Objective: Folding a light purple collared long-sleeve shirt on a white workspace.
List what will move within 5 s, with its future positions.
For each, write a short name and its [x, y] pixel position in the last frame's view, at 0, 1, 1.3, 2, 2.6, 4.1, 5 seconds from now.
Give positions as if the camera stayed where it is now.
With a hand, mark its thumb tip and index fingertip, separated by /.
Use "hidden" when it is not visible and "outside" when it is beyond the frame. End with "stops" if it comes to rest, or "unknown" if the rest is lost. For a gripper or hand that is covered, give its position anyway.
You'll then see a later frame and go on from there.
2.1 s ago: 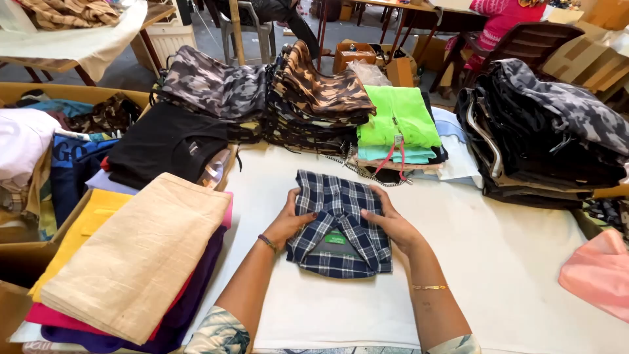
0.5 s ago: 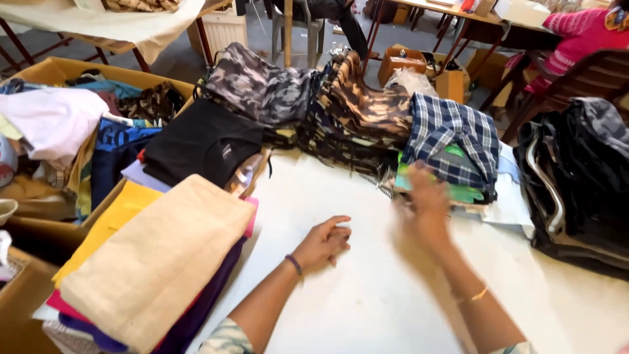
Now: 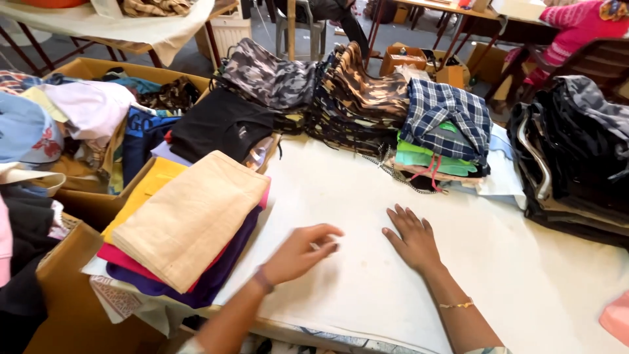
light purple collared shirt: [93, 108] [93, 108] [89, 141] [81, 197] [355, 275] [388, 250] [388, 248]
right hand: [385, 232]/[389, 211] [386, 229]/[390, 212] [384, 231]/[388, 213] [392, 235]/[391, 218] [469, 204]/[470, 198] [566, 264]/[579, 255] [567, 249]/[581, 249]

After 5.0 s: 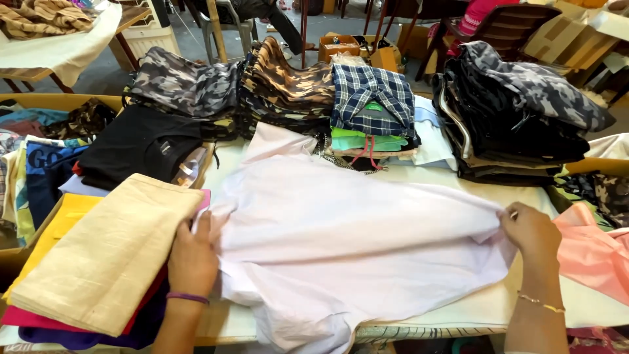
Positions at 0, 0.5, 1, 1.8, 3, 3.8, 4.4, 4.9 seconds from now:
light purple collared shirt: [349, 241] [342, 236] [343, 239] [333, 252] [354, 254] [353, 252] [359, 245] [368, 240]
left hand: [218, 241]/[212, 212] [309, 321]/[317, 312] [278, 289]/[288, 289] [235, 170]/[221, 161] [227, 186]/[228, 178] [230, 174]/[225, 158] [310, 168]/[311, 160] [313, 158]/[312, 138]
right hand: [497, 208]/[509, 206] [400, 295]/[382, 245] [517, 271]/[512, 251] [396, 179]/[392, 171] [446, 165]/[450, 162] [458, 188]/[463, 186] [469, 177]/[473, 174] [468, 183]/[469, 182]

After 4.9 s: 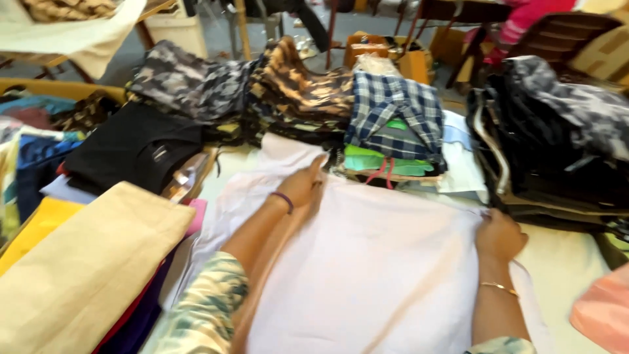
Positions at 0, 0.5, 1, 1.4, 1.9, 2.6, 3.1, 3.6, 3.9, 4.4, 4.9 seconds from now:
light purple collared shirt: [369, 270] [342, 278] [344, 275] [341, 283] stops
left hand: [314, 179]/[315, 157] [211, 209]/[205, 215] [217, 200]/[211, 192] [326, 239]/[333, 224] [255, 207]/[243, 185] [283, 221]/[276, 198] [288, 221]/[286, 198] [276, 221]/[269, 194] [307, 243]/[299, 206] [281, 220]/[270, 197] [309, 257]/[302, 238]
right hand: [486, 219]/[487, 218] [473, 221]/[488, 223] [476, 218]/[484, 217] [344, 246]/[343, 217] [457, 234]/[475, 220] [383, 233]/[394, 213] [380, 231]/[392, 210] [410, 226]/[423, 210] [358, 241]/[365, 216] [390, 228]/[404, 210] [338, 255]/[344, 225]

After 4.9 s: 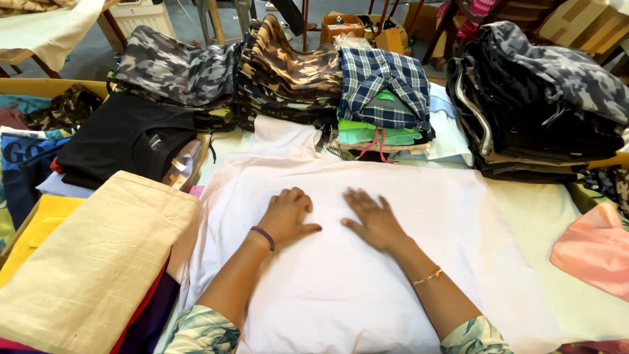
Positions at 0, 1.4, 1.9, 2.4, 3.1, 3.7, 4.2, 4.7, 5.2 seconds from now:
light purple collared shirt: [352, 251] [352, 251] [352, 251] [352, 251] [350, 256] [385, 282] [354, 283] [362, 279] [361, 281]
left hand: [317, 228]/[308, 211] [298, 202]/[287, 177] [299, 211]/[291, 185] [313, 172]/[315, 159] [176, 130]/[166, 125] [185, 209]/[178, 183] [172, 278]/[177, 243] [246, 333]/[261, 313] [229, 181]/[208, 167]
right hand: [344, 223]/[346, 196] [364, 208]/[373, 181] [372, 202]/[379, 180] [357, 208]/[357, 186] [368, 197]/[377, 176] [388, 188]/[386, 169] [442, 193]/[437, 187] [494, 250]/[493, 244] [482, 206]/[488, 215]

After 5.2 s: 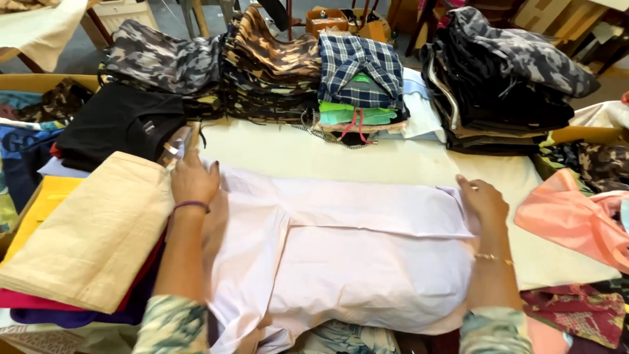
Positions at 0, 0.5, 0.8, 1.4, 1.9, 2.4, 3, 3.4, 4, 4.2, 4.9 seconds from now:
light purple collared shirt: [344, 251] [344, 253] [344, 255] [343, 257] [350, 255] [367, 227] [357, 240] [364, 239] [354, 237] stops
beige folded cloth: [90, 228] [90, 228] [90, 228] [90, 228] [90, 228] [90, 228] [90, 228] [90, 228] [74, 236] [65, 236] [99, 229]
left hand: [217, 166]/[196, 153] [204, 172]/[200, 159] [214, 176]/[206, 163] [213, 183]/[220, 177] [202, 163]/[205, 153] [225, 134]/[229, 126] [247, 166]/[241, 151] [250, 166]/[245, 152] [167, 198]/[159, 177] [134, 174]/[126, 157] [71, 200]/[31, 216]
right hand: [458, 181]/[465, 190] [486, 183]/[488, 179] [460, 193]/[471, 186] [443, 180]/[446, 174] [477, 213]/[484, 210] [528, 158]/[529, 155] [363, 197]/[364, 174] [451, 176]/[468, 166] [400, 183]/[404, 166] stops

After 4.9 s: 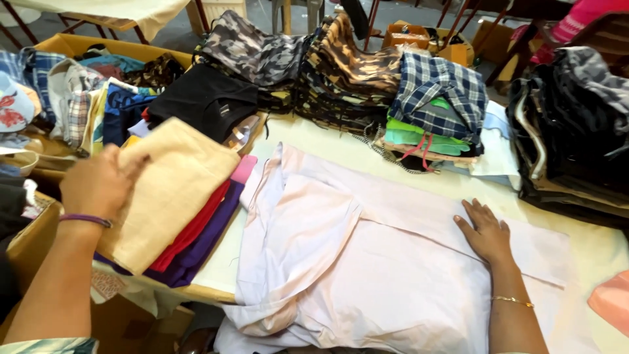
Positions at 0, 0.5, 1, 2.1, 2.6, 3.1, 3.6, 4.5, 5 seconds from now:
beige folded cloth: [165, 192] [140, 187] stops
left hand: [150, 161]/[116, 167] [123, 161]/[114, 159] [281, 317]/[275, 288] [366, 191]/[362, 170] [306, 200]/[305, 184] [307, 173]/[314, 167] [358, 197]/[354, 173] [312, 170]/[298, 150] [345, 194]/[341, 172]
right hand: [455, 220]/[464, 202] [455, 219]/[464, 202] [456, 218]/[465, 201] [544, 209]/[502, 191] [468, 254]/[470, 216] [542, 228]/[538, 223] [499, 257]/[499, 231] [487, 220]/[505, 209] [469, 271]/[482, 247]

